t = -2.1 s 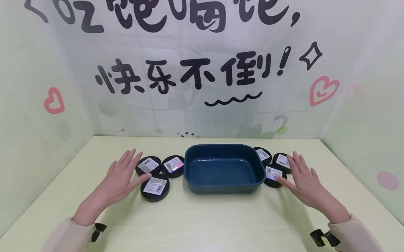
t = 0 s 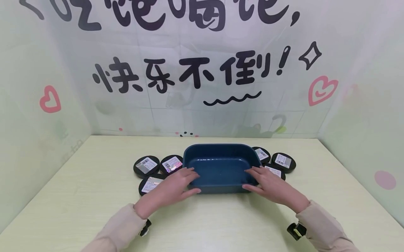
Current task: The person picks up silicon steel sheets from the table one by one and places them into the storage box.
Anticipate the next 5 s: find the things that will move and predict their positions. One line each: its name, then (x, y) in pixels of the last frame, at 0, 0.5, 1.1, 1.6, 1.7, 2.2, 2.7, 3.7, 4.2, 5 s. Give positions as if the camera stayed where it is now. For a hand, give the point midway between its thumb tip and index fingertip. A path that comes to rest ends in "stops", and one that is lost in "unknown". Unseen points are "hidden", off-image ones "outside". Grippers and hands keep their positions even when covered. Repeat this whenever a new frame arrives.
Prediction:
black round disc with label: (275, 173) (275, 173) (275, 173) (275, 173) (275, 173) (275, 173) (275, 173) (275, 173) (275, 173) (267, 176)
left hand: (194, 183) (195, 187) (195, 186) (192, 165) (188, 161) (181, 160) stops
right hand: (239, 179) (240, 185) (242, 189) (242, 189) (242, 190) (242, 190) (240, 185) (261, 177) stops

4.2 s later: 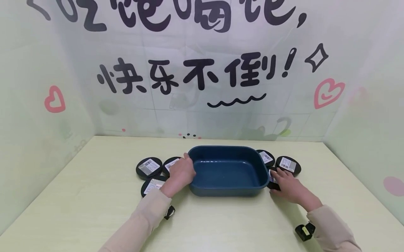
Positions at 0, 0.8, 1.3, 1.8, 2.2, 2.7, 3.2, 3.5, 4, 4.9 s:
black round disc with label: (274, 178) (273, 180) (273, 182) (274, 184) (279, 181) (282, 172) (275, 165) (265, 162) (252, 162) (242, 170)
right hand: (265, 181) (263, 181) (265, 183) (267, 185) (271, 181) (274, 171) (266, 164) (257, 162) (245, 161) (235, 169)

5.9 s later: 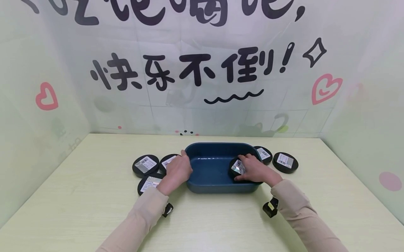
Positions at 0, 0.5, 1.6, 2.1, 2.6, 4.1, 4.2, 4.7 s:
right hand: (232, 167) (231, 168) (231, 170) (232, 166) (234, 159) (266, 153) (268, 154) (273, 157)

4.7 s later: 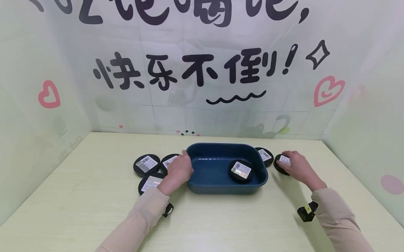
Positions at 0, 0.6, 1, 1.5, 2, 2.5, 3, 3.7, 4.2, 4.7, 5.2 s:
black round disc with label: (285, 163) (285, 163) (284, 163) (283, 163) (284, 165) (284, 168) (285, 171) (290, 173) (290, 168) (281, 160) (270, 157)
right hand: (274, 158) (275, 162) (275, 165) (275, 165) (277, 168) (278, 172) (278, 175) (284, 177) (284, 172) (276, 161) (265, 156)

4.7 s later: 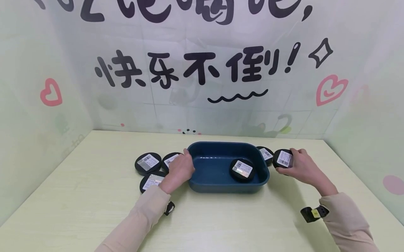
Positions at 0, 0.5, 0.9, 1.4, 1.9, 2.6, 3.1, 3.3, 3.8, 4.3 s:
black round disc with label: (283, 160) (272, 156) (264, 155) (254, 156) (245, 160) (242, 163) stops
right hand: (277, 161) (267, 155) (258, 155) (248, 155) (239, 159) (236, 162) (236, 163) stops

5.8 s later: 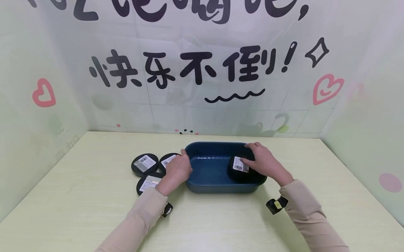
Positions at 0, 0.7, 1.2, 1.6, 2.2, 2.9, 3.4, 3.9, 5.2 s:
black round disc with label: (263, 154) (263, 154) (263, 154) (263, 154) (261, 154) (260, 154) (262, 156) (264, 159) (269, 167)
right hand: (238, 153) (260, 148) (260, 152) (259, 154) (255, 153) (254, 155) (257, 156) (258, 162) (262, 169)

